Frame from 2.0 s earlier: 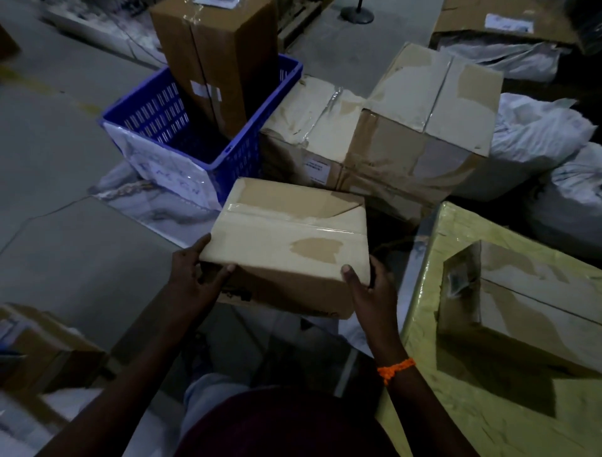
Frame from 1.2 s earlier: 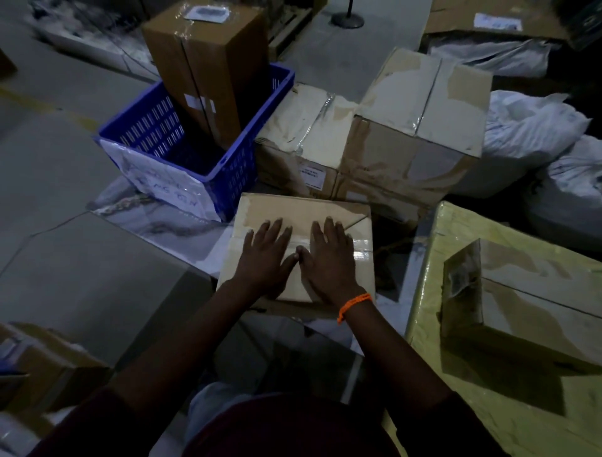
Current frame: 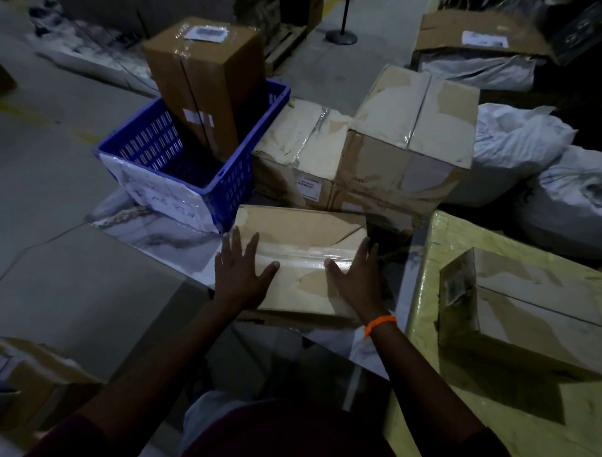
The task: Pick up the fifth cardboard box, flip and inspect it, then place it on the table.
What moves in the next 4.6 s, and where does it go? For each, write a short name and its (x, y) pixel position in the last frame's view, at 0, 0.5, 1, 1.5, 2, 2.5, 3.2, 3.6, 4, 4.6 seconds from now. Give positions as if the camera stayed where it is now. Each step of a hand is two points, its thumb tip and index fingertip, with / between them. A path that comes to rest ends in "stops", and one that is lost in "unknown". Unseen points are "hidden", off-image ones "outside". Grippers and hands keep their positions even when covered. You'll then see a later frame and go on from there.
tan PICO cardboard box: (296, 264) (297, 258) (297, 246) (294, 251) (293, 249) (296, 249) (295, 252) (286, 256) (285, 266) (291, 273)
left hand: (277, 263)/(254, 232) (247, 236)/(226, 223) (216, 230)/(218, 248) (221, 249)/(211, 247) (280, 253)/(282, 240) (270, 237)/(257, 203) (256, 230)/(220, 202) (242, 246)/(209, 218) (230, 296)/(206, 252) (238, 308)/(225, 294)
right hand: (325, 258)/(366, 239) (353, 223)/(362, 228) (368, 249)/(373, 254) (360, 265)/(374, 257) (303, 254)/(307, 242) (310, 241)/(332, 211) (334, 231)/(377, 211) (327, 252)/(382, 214) (331, 281)/(366, 259) (338, 307)/(364, 288)

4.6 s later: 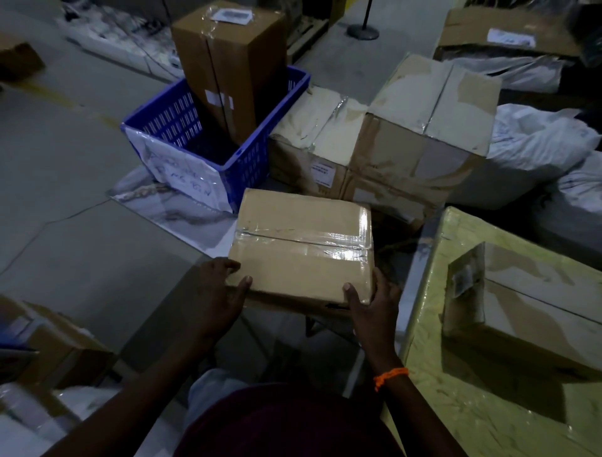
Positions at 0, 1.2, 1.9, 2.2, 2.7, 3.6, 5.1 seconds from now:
tan PICO cardboard box: (302, 250) (300, 250) (301, 242) (304, 222) (303, 228) (303, 226) (295, 236)
left hand: (249, 278)/(237, 266) (295, 262)/(287, 230) (254, 210)/(233, 204) (224, 193)/(245, 211) (251, 214)/(233, 195) (290, 233)/(286, 200) (360, 229)/(336, 188)
right hand: (346, 285)/(372, 269) (312, 262)/(337, 232) (334, 244)/(368, 225) (381, 221)/(376, 229) (359, 232)/(378, 217) (319, 236)/(331, 205) (366, 271)/(362, 275)

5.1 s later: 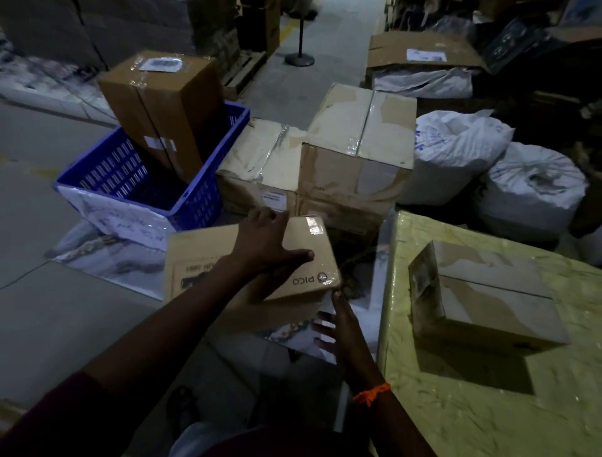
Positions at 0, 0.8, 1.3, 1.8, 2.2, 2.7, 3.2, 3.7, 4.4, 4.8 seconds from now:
tan PICO cardboard box: (252, 270) (248, 238) (262, 252) (265, 249) (260, 248) (266, 250) (250, 266) (227, 279) (266, 288) (269, 291)
left hand: (313, 253)/(286, 216) (222, 211)/(205, 197) (234, 248)/(219, 226) (252, 209)/(260, 196) (248, 226)/(253, 223) (266, 210)/(259, 183) (241, 207)/(229, 206) (145, 216)/(163, 222) (217, 301)/(213, 309) (232, 252)/(221, 243)
right hand: (325, 293)/(323, 297) (303, 205)/(304, 193) (301, 255)/(305, 229) (249, 247)/(259, 219) (256, 266)/(256, 251) (273, 265)/(307, 237) (301, 252)/(298, 259) (303, 234)/(297, 244) (313, 299)/(329, 279) (293, 243)/(306, 231)

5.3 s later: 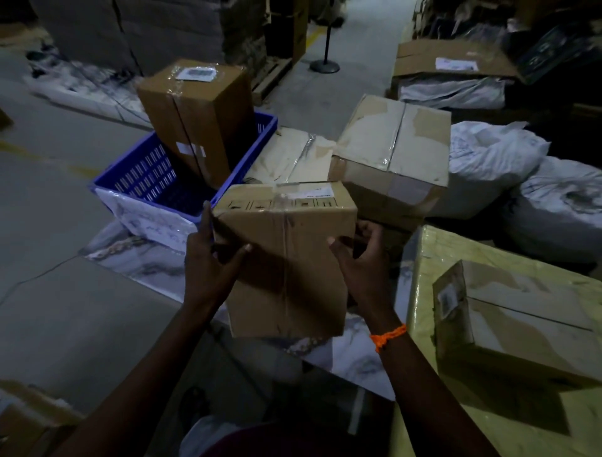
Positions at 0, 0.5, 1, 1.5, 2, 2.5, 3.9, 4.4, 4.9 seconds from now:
tan PICO cardboard box: (286, 259) (289, 255) (288, 257) (288, 260) (292, 261) (289, 255) (268, 292) (260, 230) (275, 156)
left hand: (250, 245)/(205, 203) (246, 275)/(218, 242) (246, 258)/(238, 240) (271, 243)/(275, 230) (263, 277)/(270, 263) (244, 291)/(237, 264) (236, 376)/(228, 307) (200, 293)/(197, 234) (196, 179)/(195, 129)
right hand: (331, 239)/(352, 226) (341, 255)/(353, 253) (314, 243)/(323, 220) (291, 244)/(298, 224) (312, 273)/(314, 264) (324, 290)/(339, 271) (287, 384)/(303, 314) (275, 308)/(292, 251) (256, 204)/(279, 157)

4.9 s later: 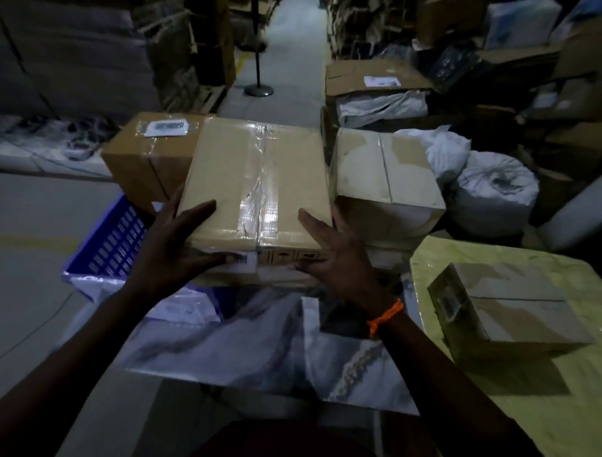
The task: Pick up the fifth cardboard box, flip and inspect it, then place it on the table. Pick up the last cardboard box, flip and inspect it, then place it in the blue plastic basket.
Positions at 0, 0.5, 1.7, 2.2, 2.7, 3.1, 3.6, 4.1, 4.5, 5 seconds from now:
tan PICO cardboard box: (259, 196) (280, 176) (290, 175) (288, 172) (281, 177) stops
cardboard box with peeled patches: (505, 310) (505, 310) (505, 310) (505, 310) (505, 310) (517, 321) (528, 332) (494, 341) (366, 373) (337, 377)
left hand: (225, 256)/(212, 201) (244, 207)/(240, 168) (255, 196)/(248, 160) (276, 213)/(280, 192) (434, 309)/(434, 300) (493, 337)/(486, 320) (516, 333)/(494, 317) (480, 379)/(458, 356) outside/(330, 448) outside/(299, 452)
right hand: (291, 266)/(303, 213) (291, 222)/(306, 171) (303, 213)/(326, 168) (322, 231)/(337, 195) (466, 328)/(483, 305) (527, 373)/(528, 360) (569, 373)/(597, 371) (579, 420)/outside (446, 449)/(453, 389) (406, 446)/(410, 392)

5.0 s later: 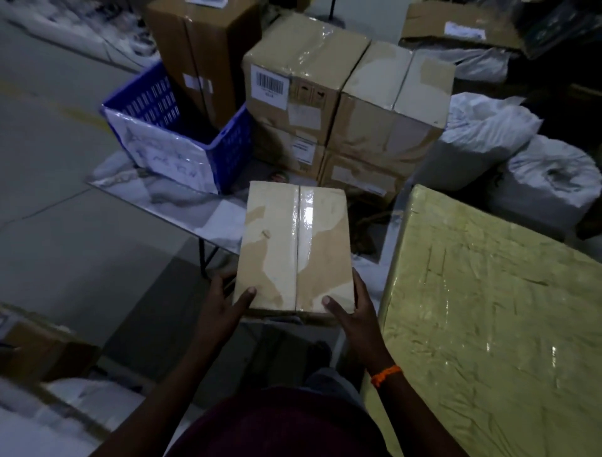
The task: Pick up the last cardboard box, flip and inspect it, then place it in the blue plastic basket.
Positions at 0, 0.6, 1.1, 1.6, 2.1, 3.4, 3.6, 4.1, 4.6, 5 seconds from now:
cardboard box with peeled patches: (295, 252) (295, 254) (314, 202) (316, 219) (314, 221) (292, 249) (293, 248) (290, 252) (299, 214) (324, 220)
left hand: (254, 291)/(241, 274) (274, 220)/(254, 210) (260, 175)/(252, 181) (261, 203)/(257, 213) (271, 171)/(266, 166) (235, 282)/(235, 274) (238, 282)/(235, 275) (258, 213)/(250, 203) (249, 170)/(238, 172) (263, 192)/(265, 212)
right hand: (325, 297)/(347, 268) (322, 230)/(338, 222) (377, 183)/(377, 182) (379, 228)/(375, 233) (363, 195)/(368, 193) (335, 275)/(343, 269) (334, 279)/(343, 271) (323, 220)/(329, 215) (350, 189)/(359, 188) (393, 228)/(380, 232)

